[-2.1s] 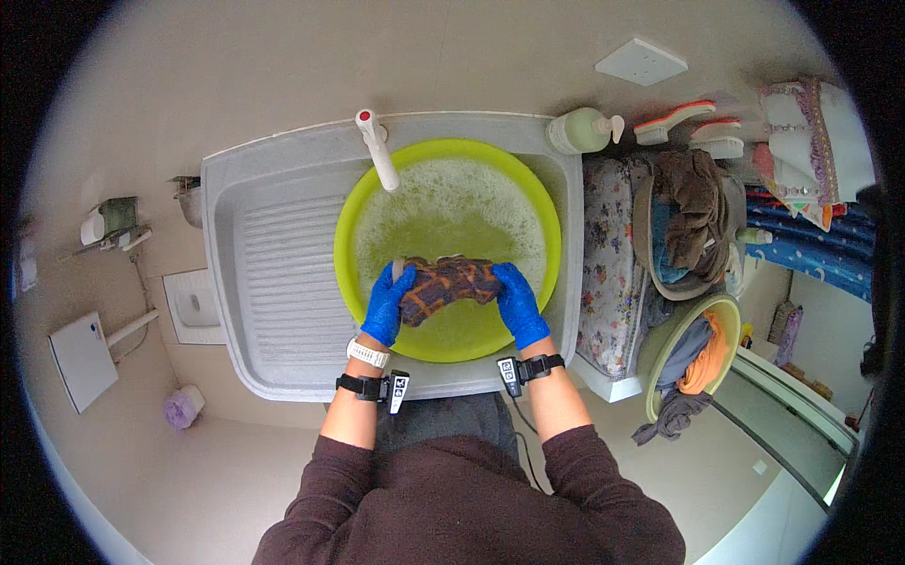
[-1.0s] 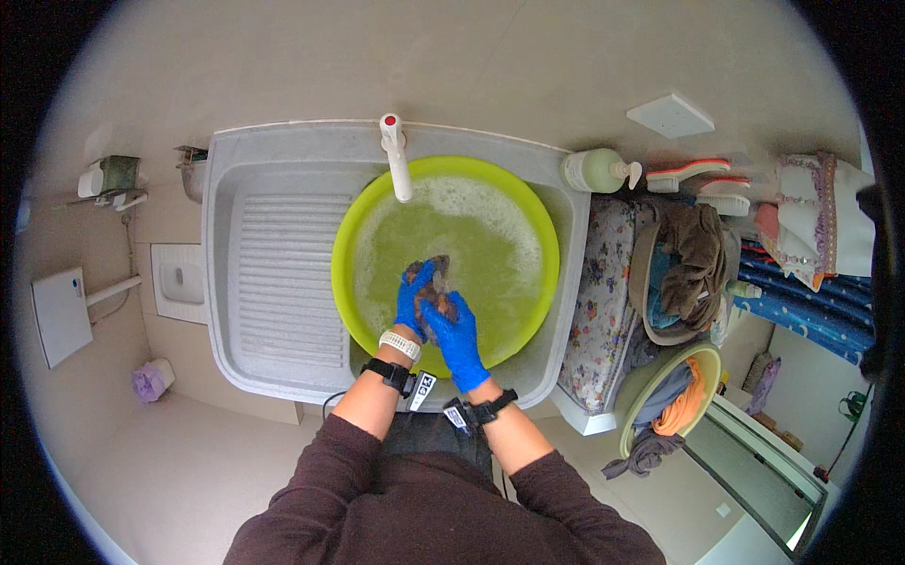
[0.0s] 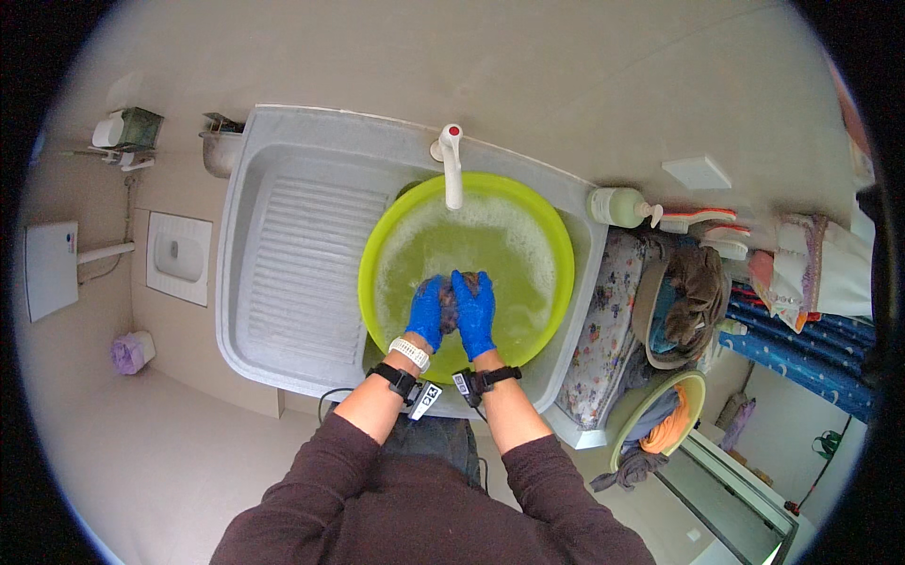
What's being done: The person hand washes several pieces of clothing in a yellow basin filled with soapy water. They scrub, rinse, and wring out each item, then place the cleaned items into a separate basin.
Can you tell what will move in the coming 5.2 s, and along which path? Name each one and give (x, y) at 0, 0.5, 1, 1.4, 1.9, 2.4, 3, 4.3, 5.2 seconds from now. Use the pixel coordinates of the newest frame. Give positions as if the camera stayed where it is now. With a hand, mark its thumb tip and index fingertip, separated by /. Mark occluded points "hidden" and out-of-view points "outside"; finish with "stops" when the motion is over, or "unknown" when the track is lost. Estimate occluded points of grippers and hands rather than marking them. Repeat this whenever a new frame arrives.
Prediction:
dark cloth with orange pattern: (451, 301) (434, 284) (442, 310) (445, 281) (443, 309) (435, 288) (471, 309) (469, 306) (454, 349)
left hand: (443, 283)/(447, 281) (407, 276)/(408, 268) (438, 267)/(443, 268) (427, 275)/(417, 267) (435, 271)/(442, 271) (419, 280)/(408, 269) (447, 275)/(453, 269) (450, 268)/(452, 279) (506, 366)/(506, 351)
right hand: (450, 287)/(457, 288) (467, 293)/(484, 279) (433, 321)/(444, 305) (461, 280)/(477, 272) (431, 318)/(447, 298) (456, 283)/(471, 270) (500, 309)/(494, 289) (500, 284)/(469, 269) (468, 320)/(459, 318)

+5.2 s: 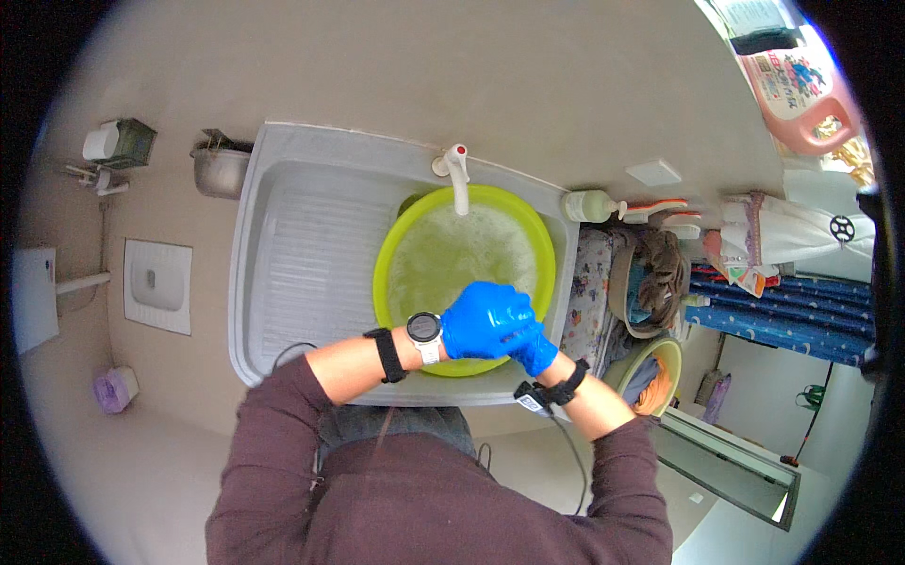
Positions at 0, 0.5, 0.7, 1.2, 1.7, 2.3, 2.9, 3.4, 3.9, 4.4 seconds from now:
dark cloth with orange pattern: (474, 328) (469, 350) (478, 344) (504, 326) (471, 330) (499, 347) hidden hidden hidden hidden
left hand: (527, 335)/(524, 323) (490, 321)/(488, 330) (521, 346)/(504, 366) (484, 250)/(477, 284) (436, 266)/(445, 303) (474, 286)/(482, 321) (582, 391)/(563, 395) (574, 395)/(568, 391) (541, 379)/(534, 380) (526, 371)/(523, 372)
right hand: (479, 309)/(469, 310) (466, 319)/(453, 323) (470, 342)/(464, 346) (514, 286)/(473, 290) (486, 306)/(462, 287) (530, 307)/(479, 296) (522, 351)/(512, 353) (511, 362)/(497, 342) (467, 346)/(454, 328) (461, 336)/(447, 314)

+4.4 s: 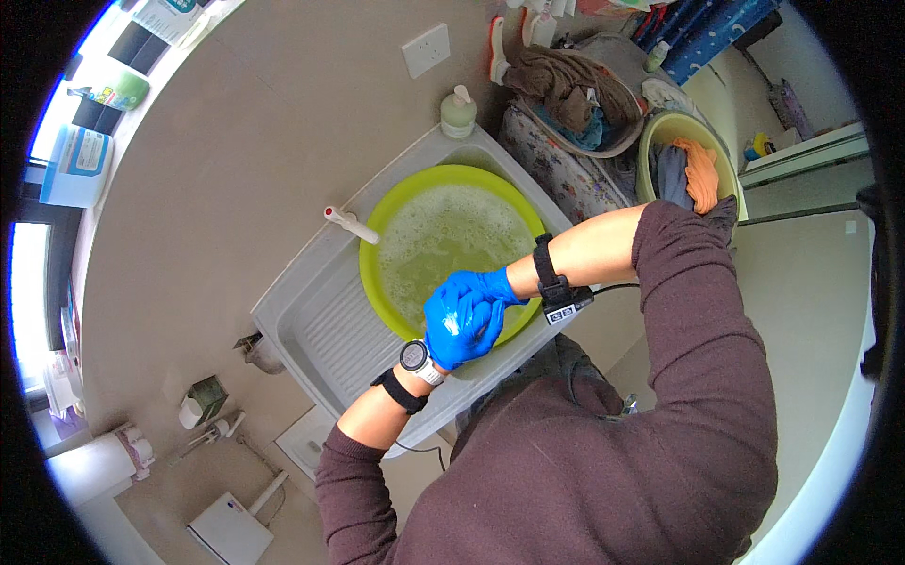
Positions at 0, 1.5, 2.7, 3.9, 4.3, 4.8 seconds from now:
dark cloth with orange pattern: hidden (502, 310) (469, 276) (623, 130) stops
left hand: (494, 308)/(486, 314) (435, 286)/(452, 314) (404, 250)/(424, 255) (403, 301)/(409, 291) (390, 313)/(414, 287) (385, 312)/(400, 293)
right hand: (438, 322)/(425, 313) (436, 276)/(437, 307) (465, 275)/(445, 263) (494, 276)/(479, 265) (471, 340)/(471, 333) (433, 367)/(433, 356)

